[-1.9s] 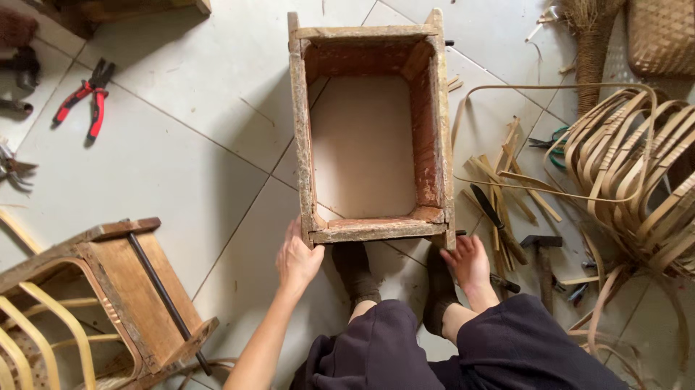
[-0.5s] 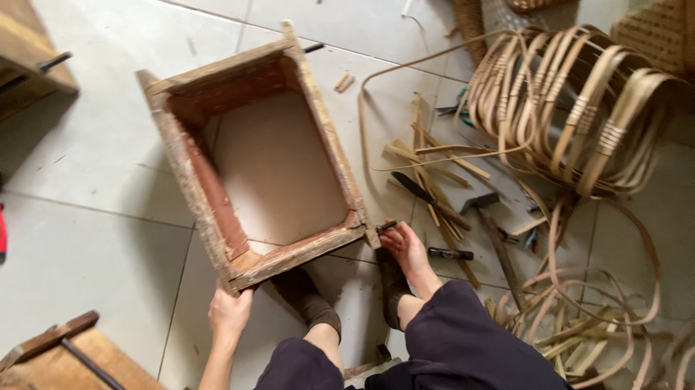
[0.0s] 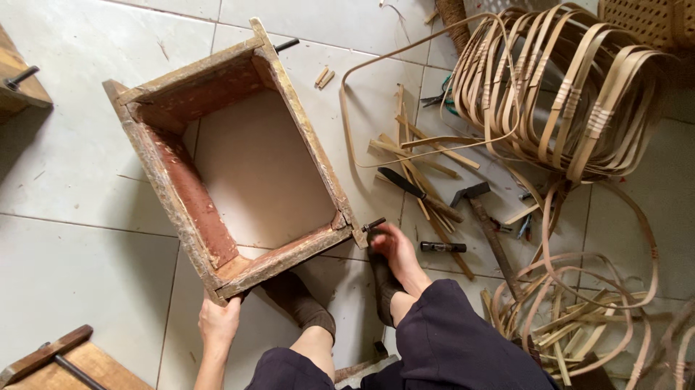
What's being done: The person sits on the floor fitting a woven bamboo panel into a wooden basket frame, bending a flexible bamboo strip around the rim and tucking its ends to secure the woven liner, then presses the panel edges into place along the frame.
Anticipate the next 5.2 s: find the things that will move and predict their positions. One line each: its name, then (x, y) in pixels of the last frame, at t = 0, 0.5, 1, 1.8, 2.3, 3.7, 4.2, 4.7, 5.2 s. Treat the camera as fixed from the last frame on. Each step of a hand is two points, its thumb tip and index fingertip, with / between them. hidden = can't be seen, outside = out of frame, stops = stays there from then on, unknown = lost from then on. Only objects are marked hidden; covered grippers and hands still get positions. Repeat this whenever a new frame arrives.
left hand: (238, 291)/(217, 278) (241, 290)/(219, 275) (241, 289)/(220, 275) (245, 297)/(237, 302) (237, 298)/(229, 296) (236, 299)/(225, 297) (237, 297)/(225, 299) (229, 293)/(223, 296) (241, 302)/(231, 293)

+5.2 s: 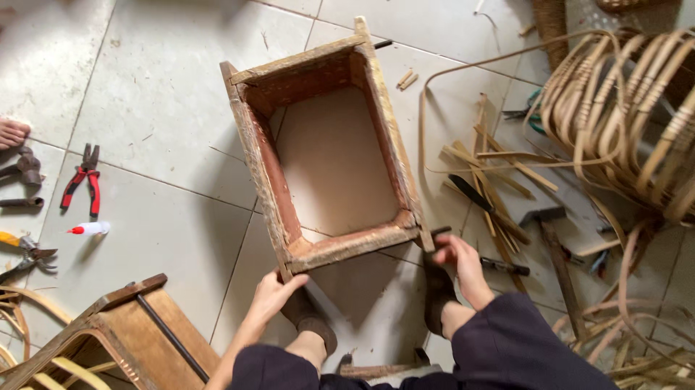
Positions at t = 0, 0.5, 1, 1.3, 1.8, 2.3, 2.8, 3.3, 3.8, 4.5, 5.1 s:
empty rectangular wooden mold frame: (328, 154) (335, 165) (341, 167) (341, 167) (335, 171) (322, 169) (317, 169) (324, 172) (325, 164) (293, 164) (311, 172)
black socket wrench: (505, 266) (505, 266) (505, 266) (505, 266) (505, 266) (505, 266) (505, 266) (505, 266) (505, 266) (476, 271) (451, 240)
left hand: (304, 278)/(294, 268) (307, 296)/(304, 280) (309, 299)/(307, 283) (310, 300)/(307, 282) (311, 300)/(308, 282) (286, 284)/(296, 278) (293, 294)/(289, 294) (307, 299)/(298, 279) (305, 291)/(298, 284) (276, 300)/(274, 289) (289, 295)/(290, 289)
right hand: (447, 237)/(437, 239) (431, 249)/(431, 224) (431, 254)/(433, 230) (434, 254)/(434, 228) (437, 254)/(433, 238) (432, 252)/(429, 235) (435, 258)/(432, 240) (430, 257)/(430, 232) (440, 240)/(435, 229) (469, 277)/(469, 263) (447, 251)/(446, 235)

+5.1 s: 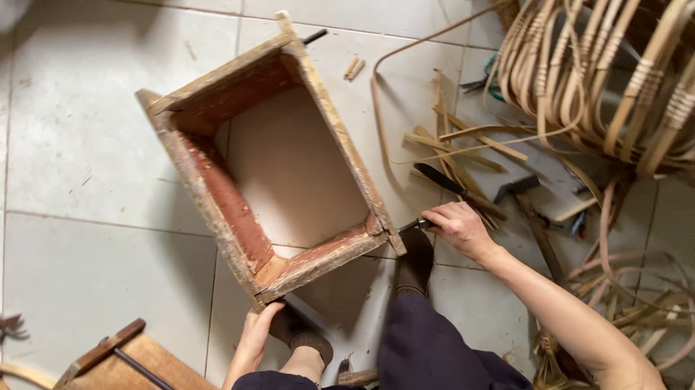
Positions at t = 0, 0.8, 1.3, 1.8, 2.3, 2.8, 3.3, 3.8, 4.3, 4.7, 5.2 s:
empty rectangular wooden mold frame: (276, 173) (290, 162) (294, 149) (292, 148) (304, 174) (314, 193) (313, 194) (312, 207) (310, 225) (308, 221) (320, 212)
black socket wrench: (429, 222) (440, 206) (446, 197) (439, 198) (449, 224) (459, 249) (462, 249) (491, 225) (377, 72) (389, 69) (392, 64)
left hand: (277, 305)/(278, 298) (291, 293)/(291, 282) (292, 283)/(289, 271) (288, 282)/(282, 270) (295, 306)/(297, 290) (304, 332)/(300, 314) (301, 333)/(297, 317) (272, 334)/(279, 304) (205, 128)/(213, 140) (210, 132)/(223, 140) (213, 129)/(222, 140)
right hand: (428, 233)/(424, 217) (412, 216)/(404, 210) (410, 218)/(407, 208) (411, 212)/(401, 194) (404, 246)/(404, 242) (428, 267)/(423, 257) (431, 261)/(429, 255) (458, 257)/(461, 250) (370, 80)/(356, 70) (342, 91)/(342, 80) (338, 86)/(340, 81)

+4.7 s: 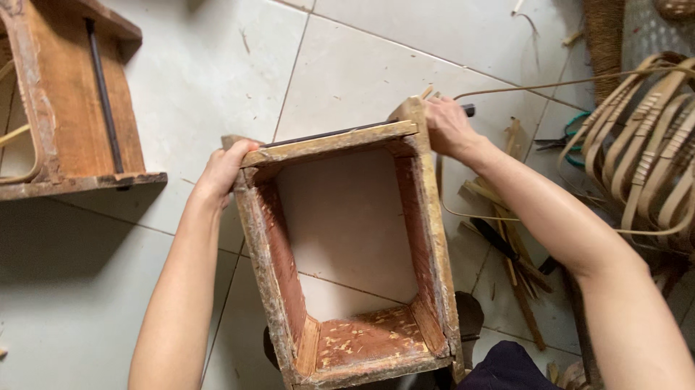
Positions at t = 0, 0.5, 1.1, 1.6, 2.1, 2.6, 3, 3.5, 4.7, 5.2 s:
empty rectangular wooden mold frame: (342, 258) (358, 252) (352, 252) (354, 254) (357, 255) (365, 244) (362, 227) stops
black socket wrench: (462, 110) (467, 107) hidden hidden hidden hidden hidden (458, 91) stops
left hand: (253, 144)/(263, 151) (257, 141)/(263, 153) (259, 141)/(265, 148) (259, 140)/(264, 147) (259, 141)/(267, 150) (266, 129)/(276, 139) (266, 122)/(272, 132) stops
right hand: (404, 122)/(405, 109) (400, 116)/(402, 110) (404, 129)/(402, 120) (409, 129)/(405, 117) (401, 122)/(399, 114) (403, 114)/(396, 101) (394, 120)/(388, 114) (408, 97)/(407, 87) (412, 97)/(414, 91) (409, 97)/(411, 91)

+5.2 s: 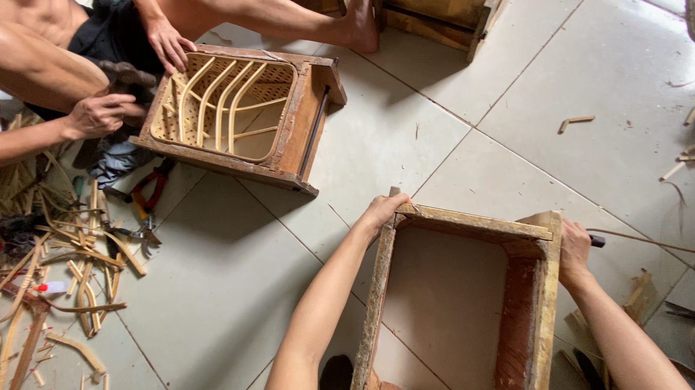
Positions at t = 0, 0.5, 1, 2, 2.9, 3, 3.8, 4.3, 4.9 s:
empty rectangular wooden mold frame: (460, 323) (460, 325) (458, 323) (434, 346) (440, 338) (439, 339) (456, 378) (475, 370) (475, 370)
black socket wrench: (595, 241) (598, 243) (601, 245) hidden hidden hidden outside stops
black-bladed knife with wooden handle: (590, 370) (590, 370) (590, 370) (590, 370) (590, 370) (590, 370) outside outside outside
left hand: (409, 200)/(406, 209) (408, 200)/(408, 210) (406, 202)/(404, 210) (393, 213)/(395, 222) (497, 361)/(487, 291) (523, 380)/(497, 306) outside/(542, 376) outside outside
right hand: (540, 228)/(542, 223) (526, 237)/(526, 230) (524, 237)/(519, 226) (525, 251)/(521, 244) outside outside outside outside outside

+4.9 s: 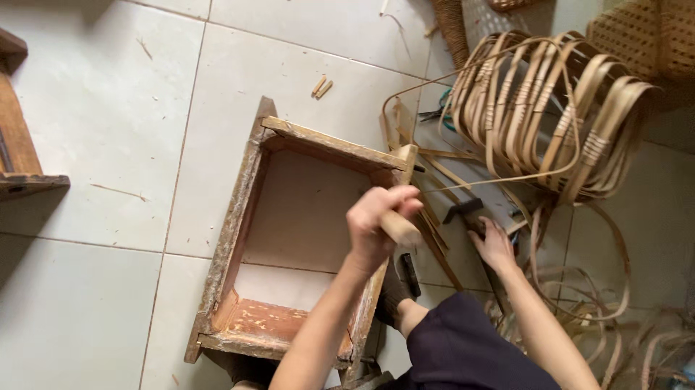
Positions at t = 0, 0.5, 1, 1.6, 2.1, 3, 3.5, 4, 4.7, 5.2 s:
black-bladed knife with wooden handle: (395, 224) (430, 219) (427, 208) (424, 210) (423, 209) (426, 210) (427, 216) (477, 258) (469, 231) (450, 242)
square-headed hammer with wooden handle: (477, 233) (506, 252) (541, 274) (469, 189) (479, 170) (466, 156) (460, 165) (447, 238) (443, 231) (443, 231)
left hand: (415, 200)/(410, 189) (481, 215)/(456, 219) (480, 201)/(457, 208) (476, 201)/(462, 208) (475, 198)/(458, 210) (476, 200)/(458, 209) (479, 209)/(464, 218) (530, 279)/(520, 265) (387, 200)/(368, 167) (384, 196)/(381, 175)
right hand: (463, 225)/(476, 206) (487, 229)/(484, 230) (514, 239)/(511, 237) (454, 171)/(446, 173) (458, 160)/(452, 165) (449, 165)/(448, 165) (449, 168)/(455, 175) (541, 252)/(526, 234) (469, 219)/(451, 215) (437, 245)/(454, 225)

